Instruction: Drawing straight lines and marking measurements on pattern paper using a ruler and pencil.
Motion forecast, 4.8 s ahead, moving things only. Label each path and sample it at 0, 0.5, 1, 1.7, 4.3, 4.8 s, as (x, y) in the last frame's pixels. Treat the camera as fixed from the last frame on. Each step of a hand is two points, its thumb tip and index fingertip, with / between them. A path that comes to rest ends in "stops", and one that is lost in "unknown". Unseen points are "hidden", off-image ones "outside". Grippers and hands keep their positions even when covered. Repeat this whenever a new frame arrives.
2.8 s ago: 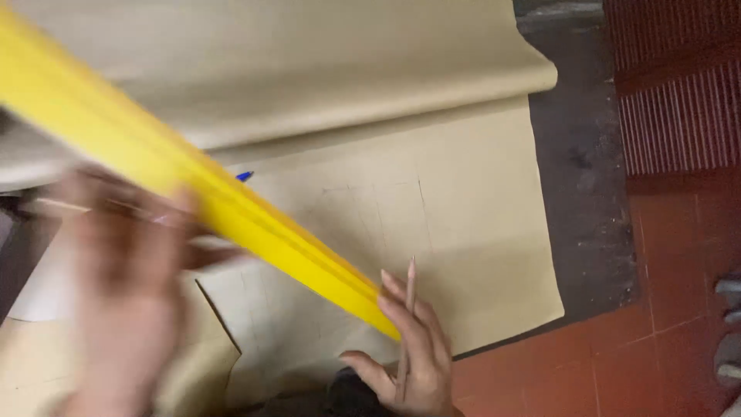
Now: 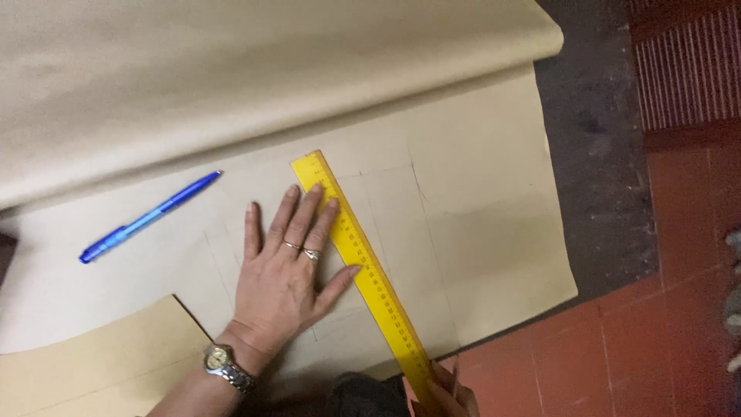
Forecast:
right hand: (429, 381)/(429, 361) (394, 416)/(417, 383) (395, 406)/(415, 382) (398, 405)/(415, 380) unknown

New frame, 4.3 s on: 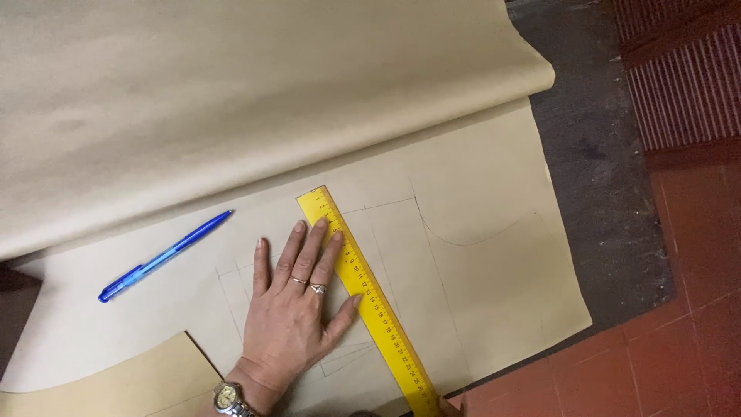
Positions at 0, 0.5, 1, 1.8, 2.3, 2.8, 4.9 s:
yellow ruler: (373, 310) (374, 309) (371, 310) (369, 312) (374, 313) (371, 312) (437, 271)
wooden pencil: hidden hidden outside outside (476, 393) (430, 374) (549, 353)
left hand: (361, 298)/(340, 234) (361, 297)/(341, 234) (361, 299)/(340, 235) (360, 296)/(339, 232) (361, 294)/(338, 233) (370, 303)/(338, 232) (313, 321)/(280, 273)

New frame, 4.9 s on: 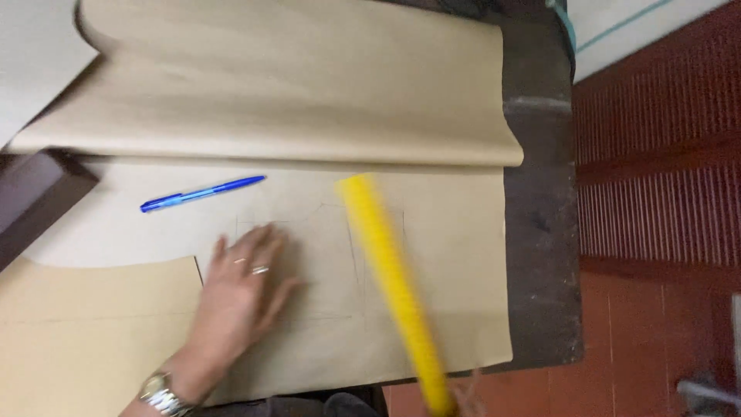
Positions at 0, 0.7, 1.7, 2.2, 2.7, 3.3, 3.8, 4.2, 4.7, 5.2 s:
yellow ruler: (397, 295) (534, 239) (530, 242) (529, 240) (528, 240) (529, 240) (529, 242) (529, 241) (518, 272) (518, 272)
wooden pencil: (471, 389) (557, 316) (561, 297) (561, 295) (562, 294) (562, 294) (562, 293) (563, 293) (437, 308) (330, 298)
grey bodice pattern piece: (32, 58) (32, 58) (32, 58) (32, 58) (32, 58) (32, 58) (32, 58) (32, 58) (32, 58) outside
left hand: (294, 282)/(283, 235) (230, 309)/(203, 278) (229, 303)/(210, 277) (229, 303)/(210, 277) (228, 303)/(209, 277) (227, 304)/(209, 278) (227, 304)/(209, 277) (223, 305)/(204, 276) outside outside
right hand: (469, 407)/(480, 389) (526, 316)/(552, 297) (534, 293)/(554, 277) (533, 292)/(553, 275) (534, 291)/(553, 274) (534, 292)/(554, 275) (534, 291)/(553, 275) (534, 289)/(554, 275) (426, 305)/(422, 288) (313, 297)/(319, 277)

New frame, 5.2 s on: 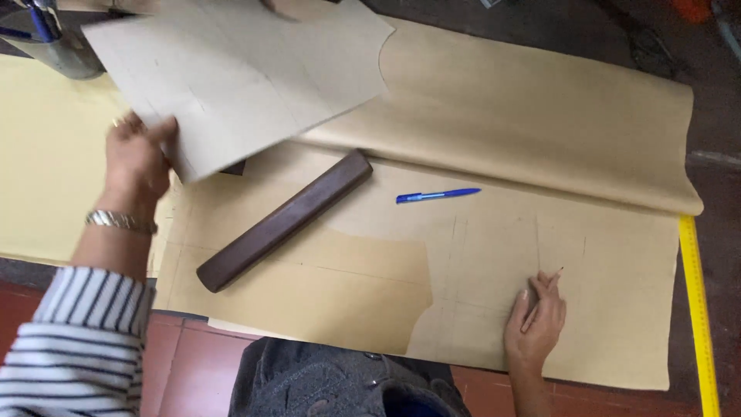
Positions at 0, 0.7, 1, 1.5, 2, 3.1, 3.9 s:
grey bodice pattern piece: (243, 75) (261, 53) stops
long dark brown weight block: (285, 220) (302, 213) (273, 211) (63, 183) hidden hidden (57, 195)
left hand: (174, 117)/(166, 103) (297, 261)/(279, 206) (271, 243)/(249, 211) (83, 208)/(66, 204) (167, 243)/(151, 241) (186, 237)/(177, 230) (366, 200)/(376, 201)

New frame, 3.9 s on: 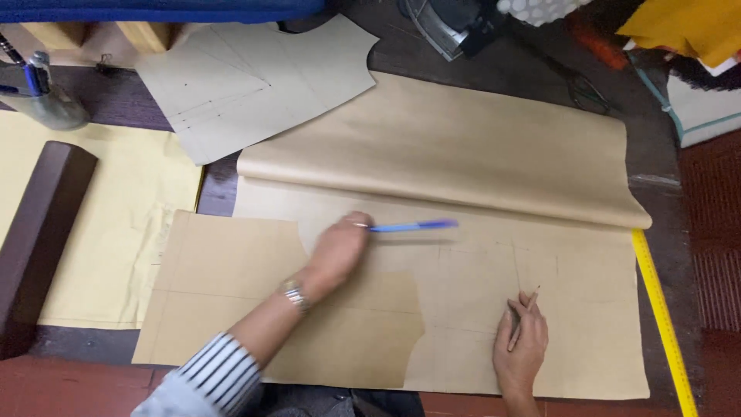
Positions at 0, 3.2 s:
blue ballpoint pen: (408, 226) (221, 125)
left hand: (352, 233)/(361, 233) (248, 312)/(223, 274)

